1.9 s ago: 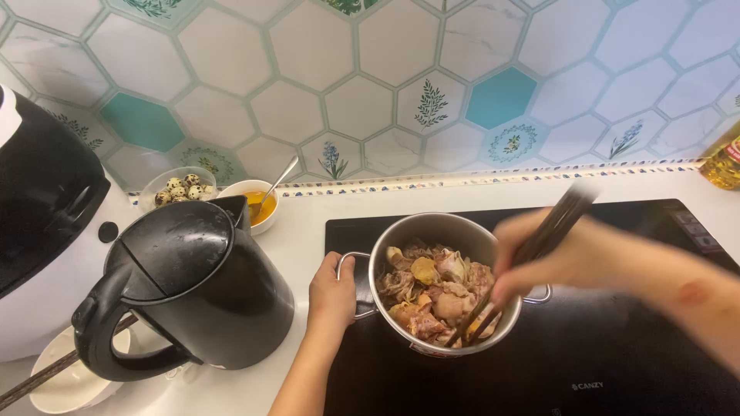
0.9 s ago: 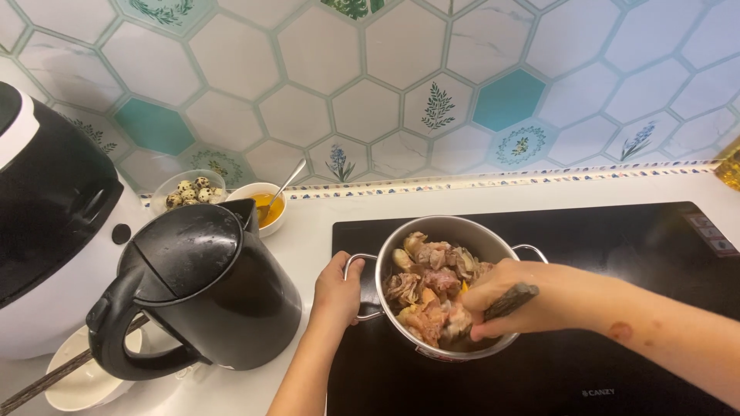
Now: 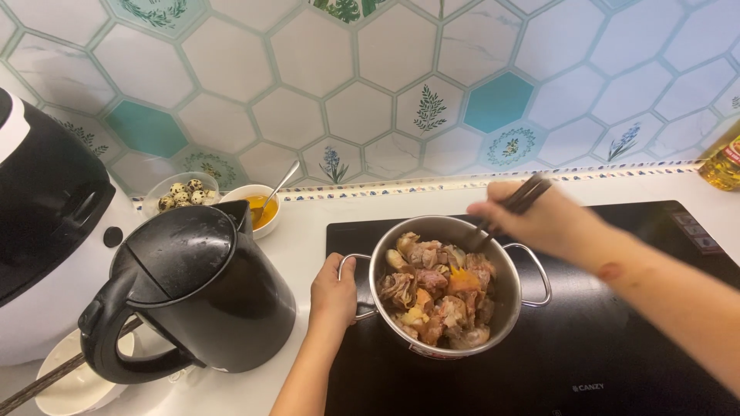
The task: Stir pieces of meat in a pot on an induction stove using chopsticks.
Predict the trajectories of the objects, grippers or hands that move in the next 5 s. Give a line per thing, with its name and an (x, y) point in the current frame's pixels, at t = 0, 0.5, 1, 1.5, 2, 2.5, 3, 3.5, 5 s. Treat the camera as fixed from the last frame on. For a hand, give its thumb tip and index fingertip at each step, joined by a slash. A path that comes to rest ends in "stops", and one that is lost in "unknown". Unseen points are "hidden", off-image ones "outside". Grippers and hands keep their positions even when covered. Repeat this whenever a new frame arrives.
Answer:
pair of dark wooden chopsticks: (499, 216) (529, 212) (500, 232) (450, 219) (505, 207) (467, 234) (437, 288) (503, 248) (504, 266)
right hand: (472, 211)/(490, 221) (501, 187)/(522, 218) (469, 230)/(486, 246) (423, 235)/(432, 233) (468, 223)/(500, 220) (437, 241)/(454, 248) (402, 290)/(416, 287) (456, 261)/(469, 262) (465, 279)/(480, 277)

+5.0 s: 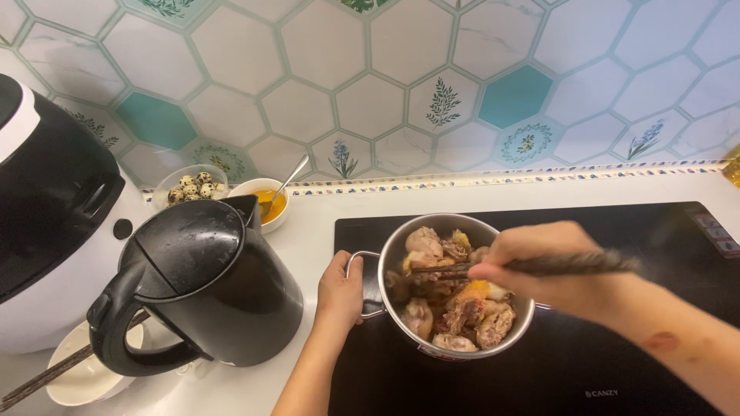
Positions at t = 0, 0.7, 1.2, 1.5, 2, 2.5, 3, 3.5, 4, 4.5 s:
pair of dark wooden chopsticks: (520, 267) (510, 310) (540, 227) (551, 268) (527, 224) (515, 220) (531, 228) (500, 231) (510, 193) (512, 205)
right hand: (480, 279)/(495, 277) (468, 327)/(506, 311) (506, 226)/(528, 240) (501, 278)/(521, 275) (495, 212)/(504, 233) (488, 205)/(523, 221) (502, 208)/(522, 238) (464, 237)/(486, 240) (480, 189)/(502, 206) (480, 211)/(510, 215)

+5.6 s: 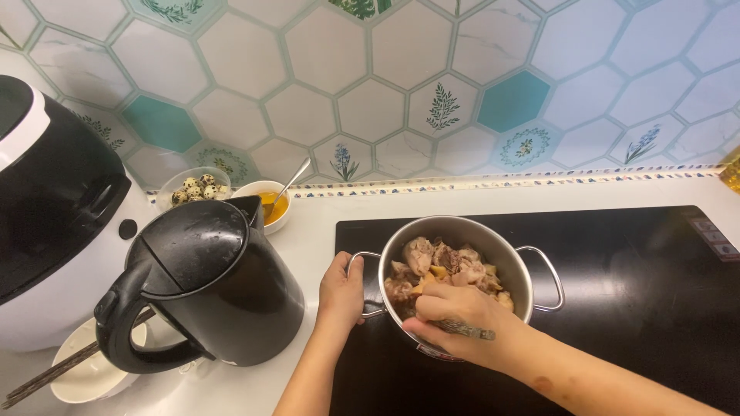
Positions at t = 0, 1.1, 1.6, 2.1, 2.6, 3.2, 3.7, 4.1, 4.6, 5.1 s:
pair of dark wooden chopsticks: (449, 326) (474, 253) (516, 197) (517, 220) (486, 232) (487, 233) (545, 202) (499, 323) (527, 257) (490, 315)
pieces of meat: (447, 282) (449, 295) (449, 291) (452, 297) (450, 298) (451, 299) (450, 296) (444, 293) (449, 294) (442, 290)
right hand: (410, 325)/(434, 320) (435, 259)/(456, 265) (487, 201)/(497, 206) (477, 234)/(487, 240) (453, 230)/(470, 241) (455, 233)/(476, 242) (516, 206)/(526, 211) (473, 348)/(492, 329) (489, 283)/(510, 270) (459, 334)/(486, 321)

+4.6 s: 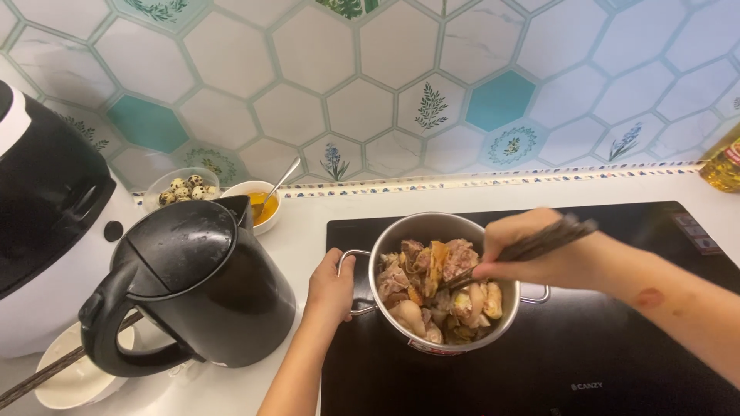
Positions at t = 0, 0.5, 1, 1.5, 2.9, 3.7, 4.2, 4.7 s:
pair of dark wooden chopsticks: (515, 253) (480, 310) (502, 268) (468, 295) (457, 333) (471, 241) (482, 215) (539, 192)
pieces of meat: (439, 290) (433, 287) (441, 287) (431, 284) (431, 276) (438, 293) stops
right hand: (478, 278)/(498, 266) (450, 329)/(476, 316) (466, 288)/(483, 289) (436, 305)/(463, 298) (414, 332)/(440, 325) (439, 245)/(456, 249) (454, 219)/(466, 227) (499, 193)/(512, 208)

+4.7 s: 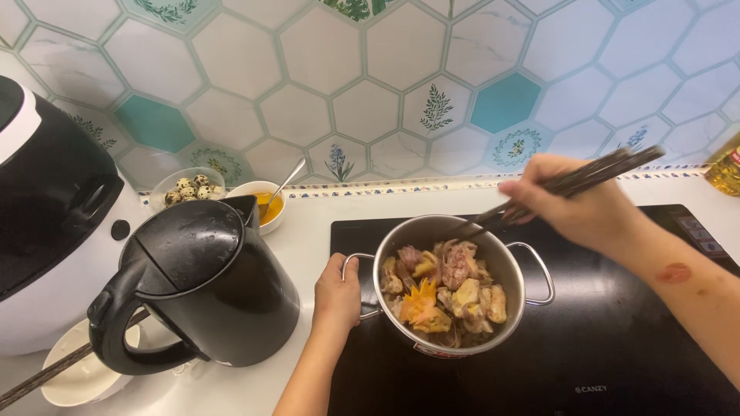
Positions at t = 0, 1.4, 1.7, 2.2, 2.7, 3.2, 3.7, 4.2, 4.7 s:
pair of dark wooden chopsticks: (543, 194) (510, 235) (510, 217) (510, 230) (503, 243) (554, 218) (505, 301) (520, 359) (519, 355)
right hand: (503, 195)/(516, 210) (485, 222)/(495, 237) (479, 204)/(496, 230) (477, 222)/(493, 240) (470, 228)/(494, 260) (519, 220)/(539, 225) (488, 323)/(495, 311) (491, 367)/(521, 357) (502, 361)/(518, 359)

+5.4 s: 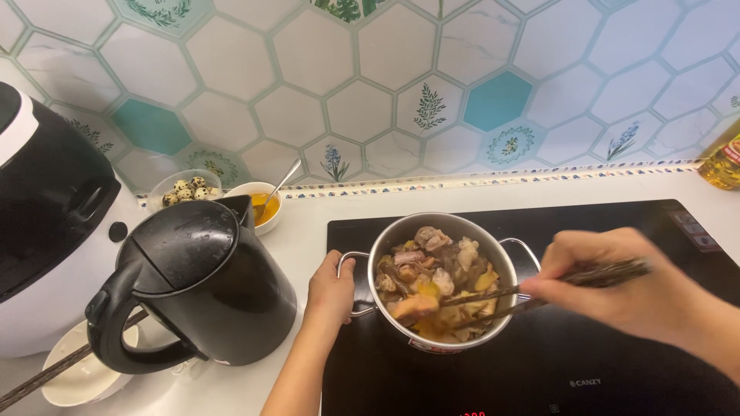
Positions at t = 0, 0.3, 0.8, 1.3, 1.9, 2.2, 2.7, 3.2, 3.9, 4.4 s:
pair of dark wooden chopsticks: (538, 291) (543, 266) (486, 298) (463, 294) (514, 256) (451, 357) (509, 226) (453, 253) (480, 234) (503, 206)
left hand: (351, 259)/(346, 258) (353, 259)/(352, 267) (352, 260)/(349, 263) (354, 257)/(353, 266) (352, 258)/(351, 267) (355, 258)/(353, 266) (353, 258)/(353, 265) (352, 258)/(351, 272) stops
right hand: (542, 294)/(556, 287) (543, 250)/(556, 256) (468, 304)/(480, 296) (444, 311)/(459, 308) (487, 257)/(495, 260) (424, 364)/(437, 347) (487, 220)/(499, 230) (432, 254)/(448, 260) (462, 221)/(481, 235) (483, 196)/(493, 207)

